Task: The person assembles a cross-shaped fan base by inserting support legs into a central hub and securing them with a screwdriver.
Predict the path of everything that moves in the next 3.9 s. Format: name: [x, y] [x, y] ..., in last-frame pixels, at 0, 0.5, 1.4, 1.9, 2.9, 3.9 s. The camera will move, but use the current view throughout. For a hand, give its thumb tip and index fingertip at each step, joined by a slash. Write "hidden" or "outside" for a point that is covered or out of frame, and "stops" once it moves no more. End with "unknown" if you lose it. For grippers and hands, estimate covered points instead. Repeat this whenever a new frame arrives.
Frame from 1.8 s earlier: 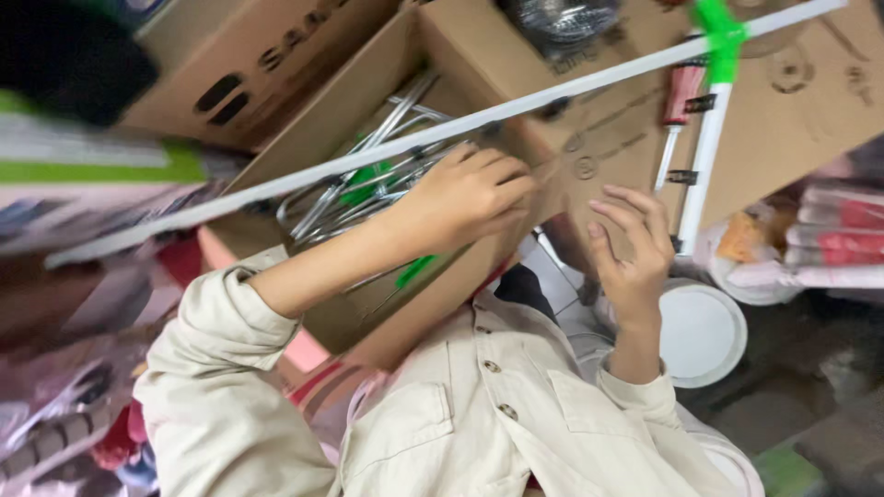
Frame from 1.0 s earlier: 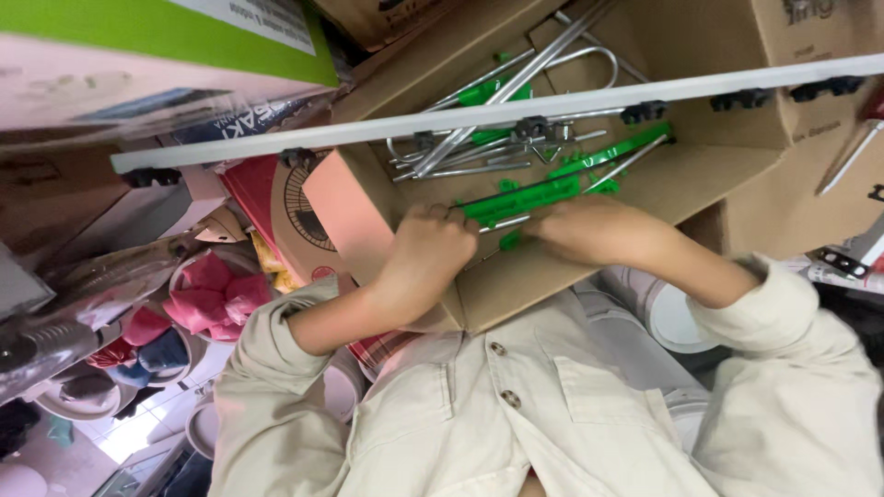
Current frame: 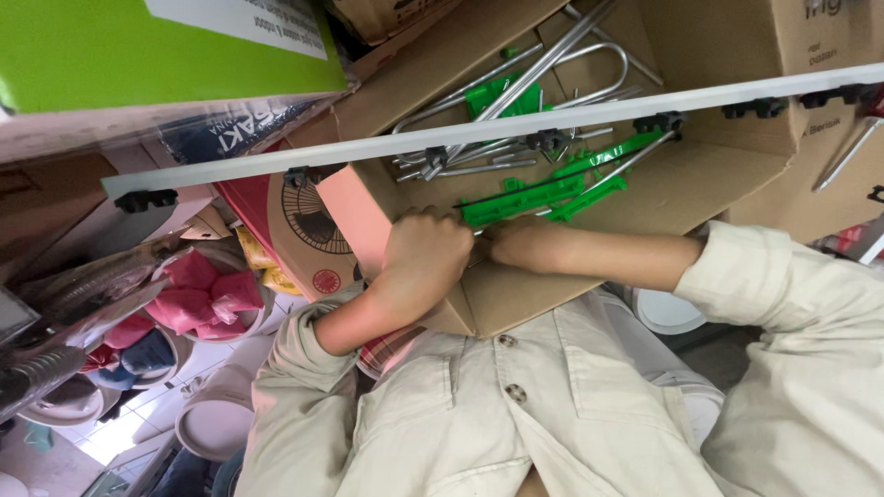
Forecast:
long green plastic bracket: [518, 202] [516, 199] [511, 188] [511, 185] [475, 201] [475, 201]
small silver screw: hidden hidden hidden hidden [868, 109] [882, 28]
left hand: [453, 250]/[450, 248] [451, 243]/[447, 242] [449, 233]/[443, 233] [458, 234]/[449, 237] [859, 111]/[835, 110] outside
right hand: [498, 256]/[490, 249] [487, 262]/[480, 255] [486, 253]/[482, 250] [498, 232]/[485, 233] [874, 118]/outside outside/[875, 29]

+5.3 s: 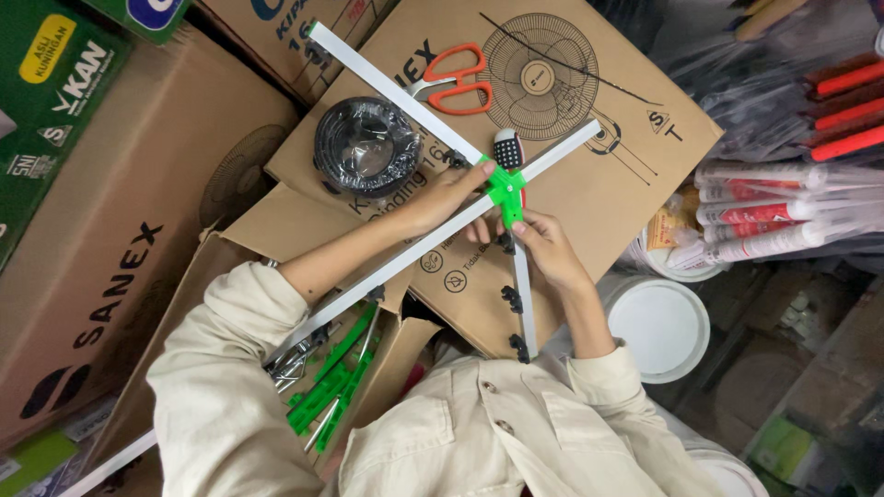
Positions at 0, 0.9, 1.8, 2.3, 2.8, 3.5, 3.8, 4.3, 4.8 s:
left hand: [485, 166]/[498, 198] [507, 211]/[509, 204] [500, 214]/[502, 201] stops
right hand: [512, 225]/[499, 230] [513, 226]/[501, 231] [509, 226]/[497, 229] [512, 232]/[497, 225] [513, 226]/[499, 235] [512, 223]/[496, 231] [546, 208]/[524, 215] [532, 210]/[543, 208] [530, 210]/[540, 206]

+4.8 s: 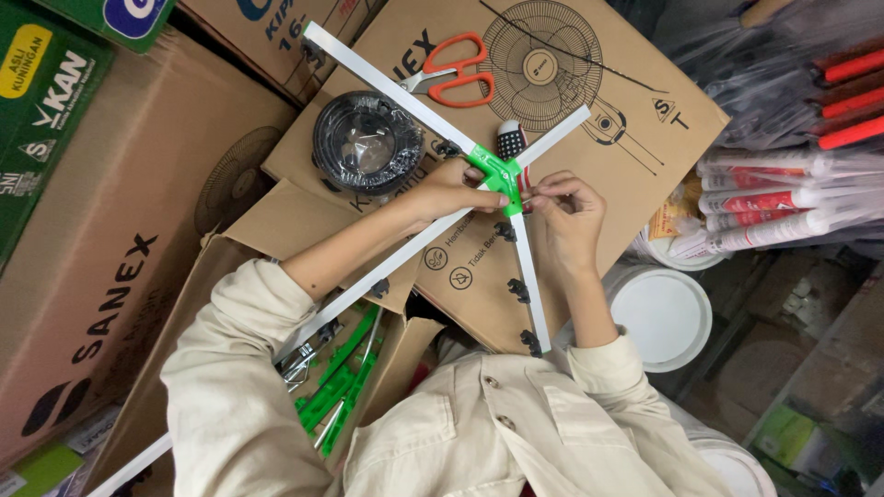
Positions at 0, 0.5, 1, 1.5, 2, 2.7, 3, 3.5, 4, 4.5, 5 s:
screwdriver with stars-and-stripes handle: [515, 152] [515, 152] [510, 151] [519, 153] [538, 186] [565, 181] [573, 183] [584, 173] [552, 174] [510, 143] [493, 168]
right hand: [533, 198]/[543, 193] [563, 185]/[564, 185] [535, 193]/[535, 198] [520, 213]/[516, 199] [519, 216]/[509, 212] [516, 217]/[514, 214] [511, 221]/[514, 208] [547, 204]/[551, 194] [543, 183]/[548, 175] [502, 167]/[508, 150] [523, 167]/[524, 153]

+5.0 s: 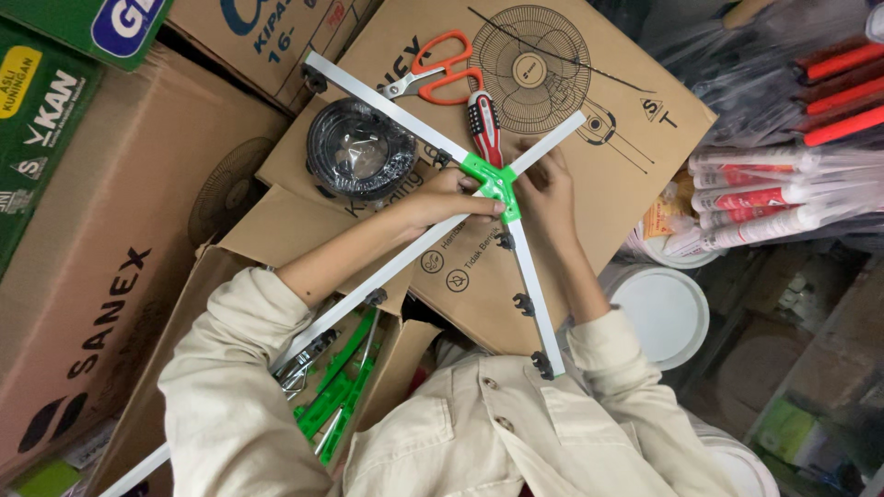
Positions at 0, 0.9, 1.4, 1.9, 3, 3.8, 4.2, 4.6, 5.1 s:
white bar frame with green hub and black clips: [496, 184] [506, 157] [578, 248] [587, 253] [533, 219] [499, 195] stops
small silver screw: hidden [611, 188] [654, 255] [687, 276] [582, 231] [543, 234] [553, 217] [546, 234] [543, 269]
left hand: [499, 209]/[502, 199] [512, 197]/[512, 157] [570, 289]/[568, 241] [547, 263]/[557, 248] [508, 228]/[515, 207] [469, 185]/[460, 164] [480, 189]/[481, 181] [481, 188]/[479, 175] [481, 191]/[476, 174]
right hand: [515, 171]/[515, 158] [603, 195]/[601, 189] [641, 263]/[635, 243] [672, 284]/[658, 266] [573, 234]/[571, 229] [532, 238]/[533, 233] [550, 230]/[549, 223] [535, 239]/[535, 234] [535, 275]/[529, 271]

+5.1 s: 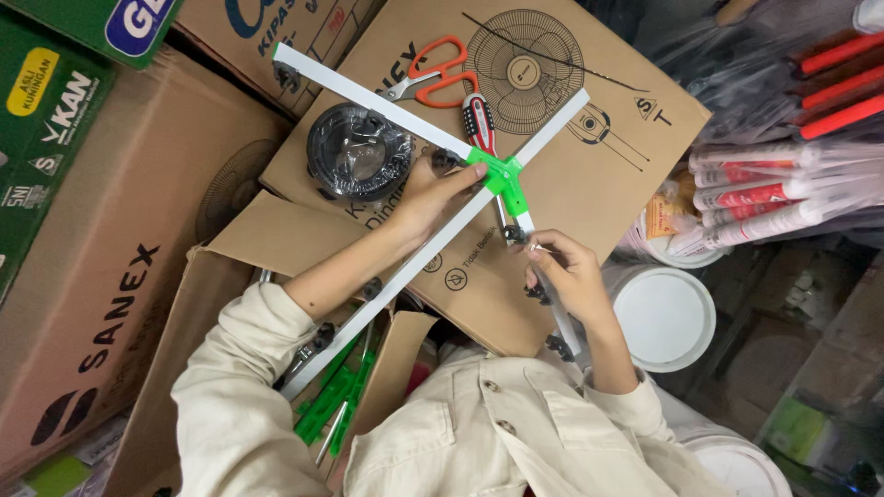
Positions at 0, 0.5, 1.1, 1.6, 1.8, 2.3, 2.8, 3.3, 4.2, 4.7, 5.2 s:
white bar frame with green hub and black clips: [501, 175] [502, 173] [505, 177] [503, 181] [505, 180] [507, 183] [514, 182] [521, 180] [518, 181] [518, 180] [502, 177]
small silver screw: [540, 247] [538, 244] [545, 242] [564, 194] [554, 202] hidden hidden hidden hidden hidden hidden
left hand: [480, 171]/[476, 156] [482, 168]/[472, 149] [483, 172]/[475, 156] [482, 173]/[474, 155] [485, 174]/[476, 155] [487, 177]/[474, 157] [494, 189]/[485, 160] [433, 201]/[424, 196] [428, 181]/[432, 181] [430, 180]/[438, 178] [469, 180]/[497, 183]
right hand: [532, 252]/[527, 250] [532, 247]/[528, 245] [535, 246]/[531, 246] [565, 206]/[577, 187] [551, 199]/[533, 200] [524, 215]/[517, 220] [529, 212]/[522, 218] [537, 209]/[527, 213] [535, 210]/[526, 216] [536, 210]/[526, 216] [521, 207]/[515, 216]

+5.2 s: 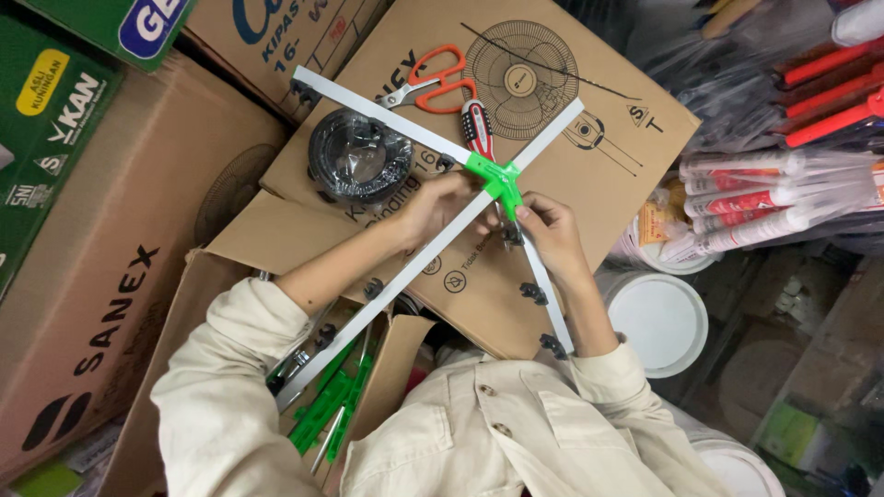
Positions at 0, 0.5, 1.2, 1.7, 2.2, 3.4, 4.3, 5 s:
small silver screw: hidden hidden hidden hidden hidden [530, 215] [512, 220] [507, 216]
left hand: [468, 182]/[494, 185] [496, 191]/[501, 193] [503, 208]/[505, 208] [503, 211]/[503, 207] stops
right hand: [518, 209]/[511, 218] [516, 214]/[505, 219] [520, 221]/[512, 223] [516, 223]/[507, 222] [518, 231]/[510, 229] [538, 219]/[528, 203] [522, 225]/[527, 222] [516, 221]/[525, 211]

